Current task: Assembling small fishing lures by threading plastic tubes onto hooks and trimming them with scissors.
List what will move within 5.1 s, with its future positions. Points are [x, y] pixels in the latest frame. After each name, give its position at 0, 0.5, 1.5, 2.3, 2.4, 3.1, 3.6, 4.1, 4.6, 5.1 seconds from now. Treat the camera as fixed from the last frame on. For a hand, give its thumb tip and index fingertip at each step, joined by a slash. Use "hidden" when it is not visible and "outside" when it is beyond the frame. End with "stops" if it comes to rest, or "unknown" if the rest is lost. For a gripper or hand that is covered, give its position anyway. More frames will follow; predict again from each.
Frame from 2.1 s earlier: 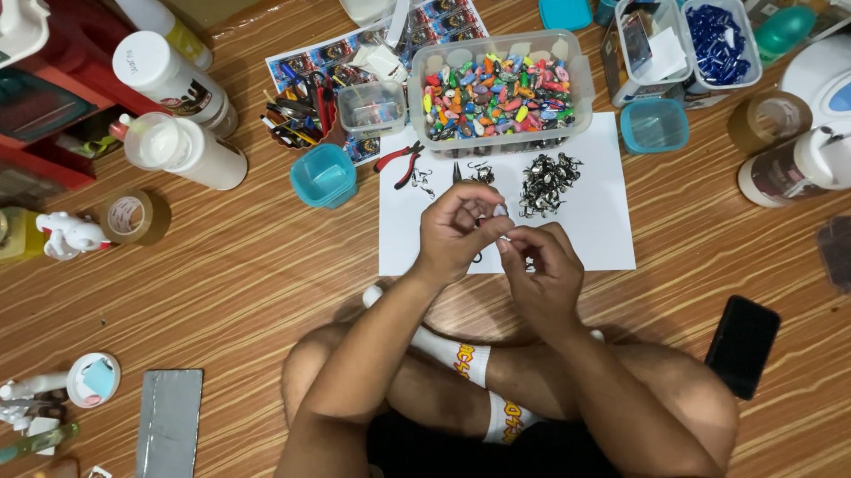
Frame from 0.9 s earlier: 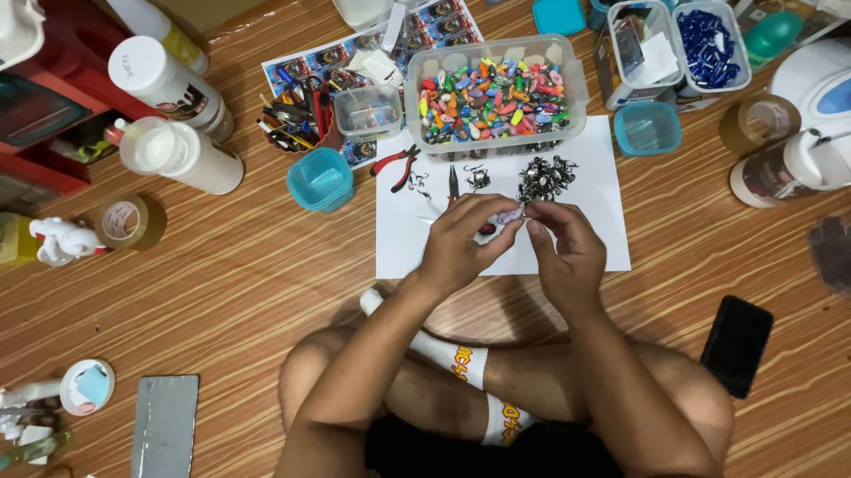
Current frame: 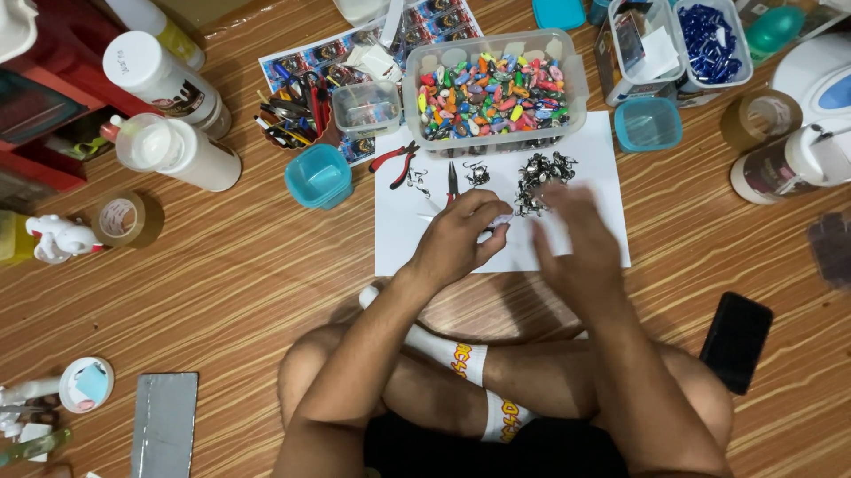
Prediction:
lavender lure body: [501, 220] [504, 218] [499, 233] [501, 233] [501, 233] [496, 230] [523, 207] [519, 217] stops
left hand: [502, 223]/[506, 214] [507, 224]/[513, 209] [513, 238]/[510, 228] [508, 237]/[507, 232] [506, 236]/[505, 231] [504, 231]/[505, 227] [497, 217]/[494, 204] [499, 218]/[506, 217] [499, 226]/[504, 230] [502, 228]/[496, 218]
right hand: [536, 221]/[539, 193] [527, 221]/[522, 204] [524, 231]/[522, 234] [529, 231]/[532, 229] [528, 229]/[532, 229] [537, 235]/[535, 228] [527, 218]/[527, 200] [522, 219]/[520, 208] stops

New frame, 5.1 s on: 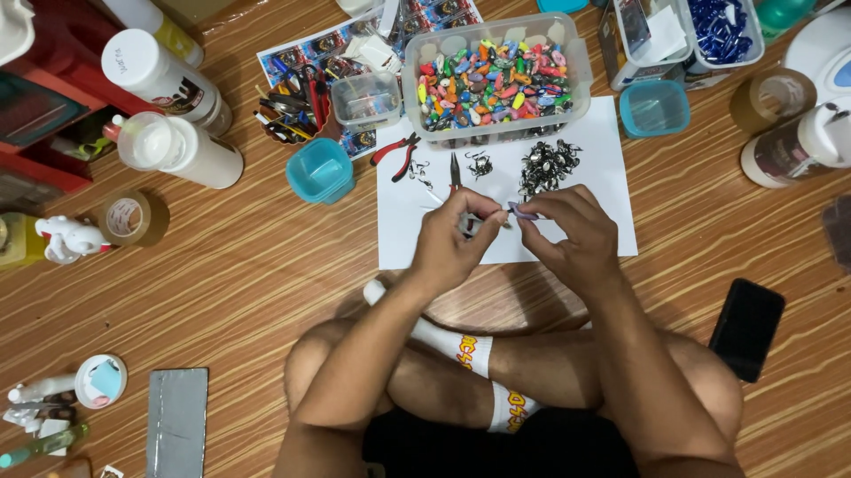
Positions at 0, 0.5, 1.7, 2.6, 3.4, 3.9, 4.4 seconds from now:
lavender lure body: [524, 212] [526, 218] [530, 197] [515, 217] [512, 232] [502, 202] [510, 197]
left hand: [503, 219]/[497, 209] [498, 217]/[498, 225] [512, 225]/[503, 219] [494, 208]/[499, 214] [496, 211]/[492, 225] [481, 202]/[485, 205] [486, 203]/[485, 202]
right hand: [523, 213]/[521, 204] [523, 226]/[523, 213] [525, 202]/[530, 208] [523, 220]/[519, 209] [516, 224]/[511, 225] [518, 221]/[520, 206] [527, 208]/[528, 200]

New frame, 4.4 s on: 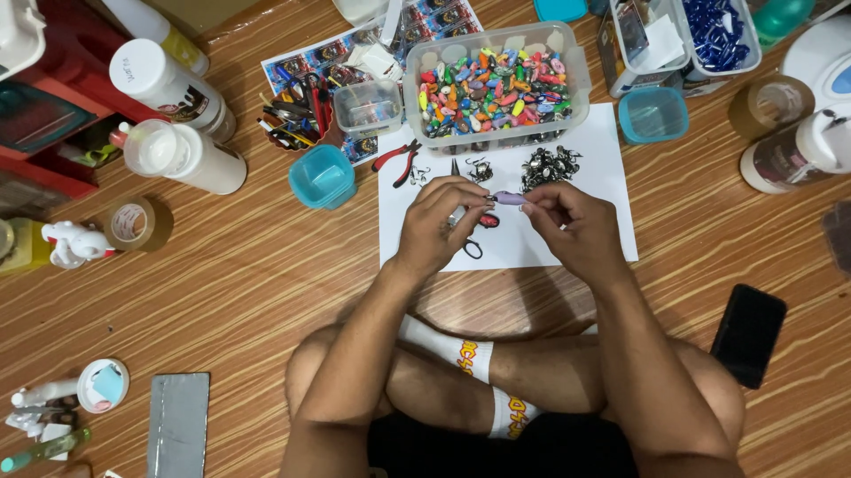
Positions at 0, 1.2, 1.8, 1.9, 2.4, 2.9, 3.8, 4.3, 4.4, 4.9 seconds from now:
lavender lure body: [509, 198] [510, 188] [507, 178] [509, 177] [512, 181] [517, 201] [509, 196] [513, 197] [512, 199] [513, 190]
left hand: [485, 204]/[484, 203] [494, 193]/[500, 183] [487, 183]/[492, 178] [488, 181]/[492, 176] [496, 176]/[516, 160] [517, 195]/[522, 183] [510, 183]/[513, 183] [515, 186]/[518, 180] stops
right hand: [526, 209]/[527, 200] [534, 186]/[535, 177] [549, 177]/[547, 176] [548, 178]/[547, 174] [537, 174]/[532, 168] [530, 185]/[531, 182] [530, 182]/[528, 179] [531, 182]/[533, 179] stops

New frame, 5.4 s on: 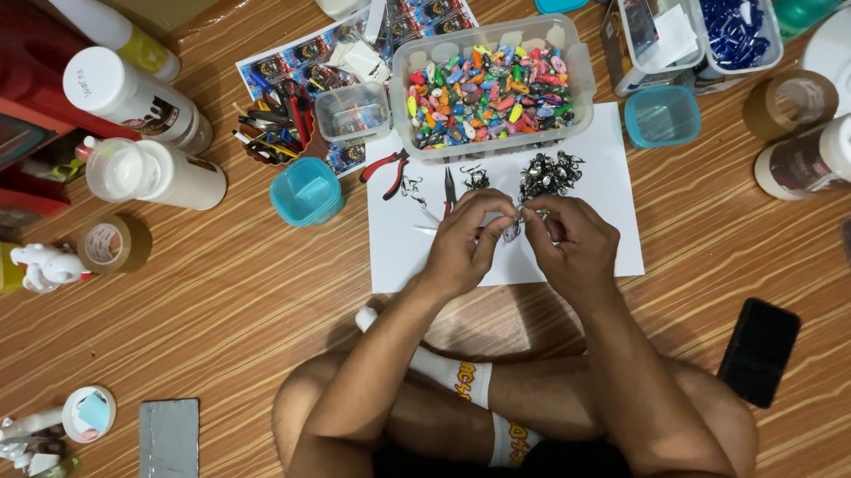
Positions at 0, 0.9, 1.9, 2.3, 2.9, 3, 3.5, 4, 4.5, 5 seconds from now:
left hand: [507, 217]/[513, 213] [505, 219]/[487, 229] [499, 221]/[514, 206] [495, 222]/[505, 209] [501, 216]/[499, 217] [501, 214]/[496, 220] [507, 228]/[514, 209] [508, 231]/[513, 211] [491, 225]/[501, 192] [494, 230]/[495, 196]
right hand: [526, 210]/[529, 205] [612, 185]/[609, 181] [524, 220]/[519, 216] [518, 234]/[518, 219] [520, 236]/[522, 220] [517, 238]/[519, 222] [526, 229]/[529, 211] [519, 235]/[525, 217] [507, 246]/[525, 234] [509, 242]/[523, 229]

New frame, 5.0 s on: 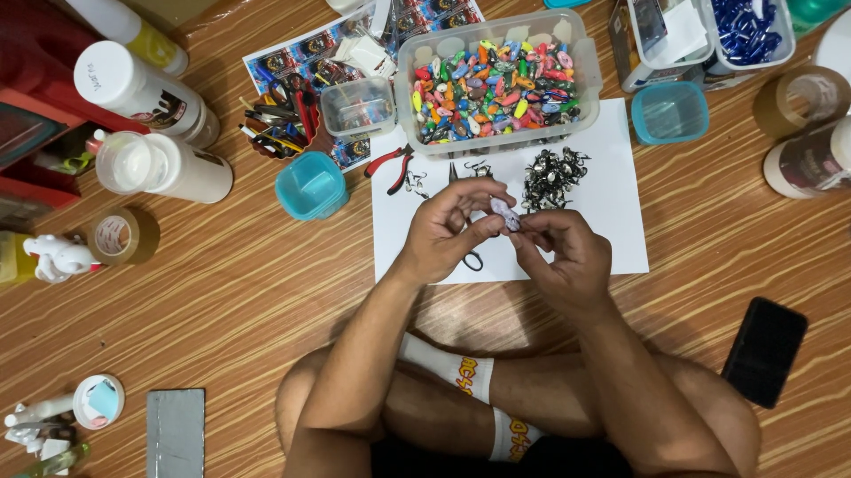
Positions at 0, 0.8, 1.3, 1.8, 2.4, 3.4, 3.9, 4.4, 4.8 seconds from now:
lavender lure body: [505, 214] [473, 202] [490, 226] [496, 221] [496, 221] [496, 221] [496, 221] hidden hidden
small black fishing hook: hidden hidden hidden hidden [472, 185] [522, 191] [517, 199] stops
left hand: [499, 223]/[501, 187] [476, 208]/[474, 191] [487, 232]/[485, 224] [493, 220]/[481, 193] [473, 189]/[472, 181] [509, 190]/[511, 175] [512, 189]/[509, 167] [513, 191]/[518, 174] [513, 193]/[518, 174]
right hand: [515, 235]/[529, 222] [544, 195]/[538, 188] [534, 204]/[531, 196] [528, 204]/[524, 199] [530, 204]/[527, 198] [532, 205]/[535, 202] [586, 187]/[572, 174] [605, 202]/[584, 201] [597, 203]/[575, 205]

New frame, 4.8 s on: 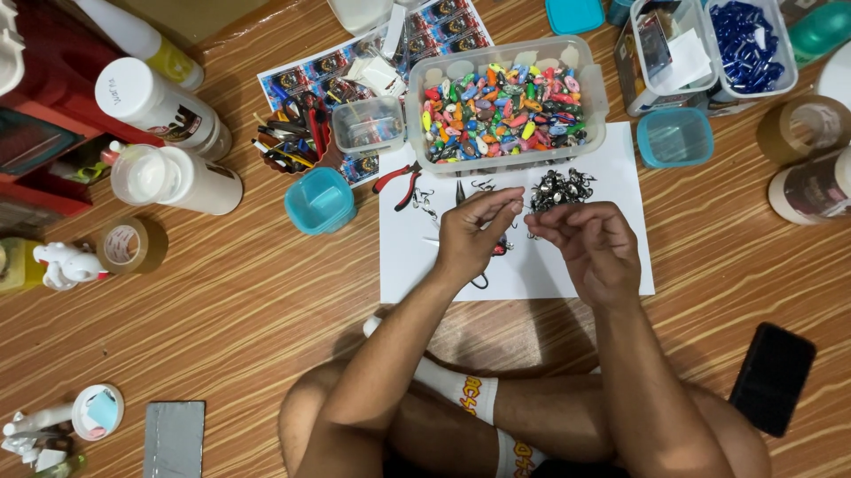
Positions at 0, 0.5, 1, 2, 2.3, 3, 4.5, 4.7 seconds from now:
thin metal threading needle: hidden hidden hidden hidden hidden [575, 216] [596, 160] [589, 163]
small black fishing hook: [516, 216] [530, 226] [525, 217] [525, 223] [527, 218] [558, 228] [578, 175] [576, 173]
left hand: [514, 209]/[519, 191] [533, 232]/[533, 194] [518, 212]/[521, 215] [527, 215]/[525, 202] [527, 215]/[529, 210] [504, 215]/[506, 211] [524, 169]/[516, 143] [535, 166]/[517, 141]
right hand: [597, 221]/[576, 222] [541, 223]/[530, 209] [541, 219]/[538, 209] [534, 222]/[530, 208] [533, 222]/[526, 206] [567, 229]/[569, 221] [583, 191]/[578, 183] [579, 190]/[573, 182]

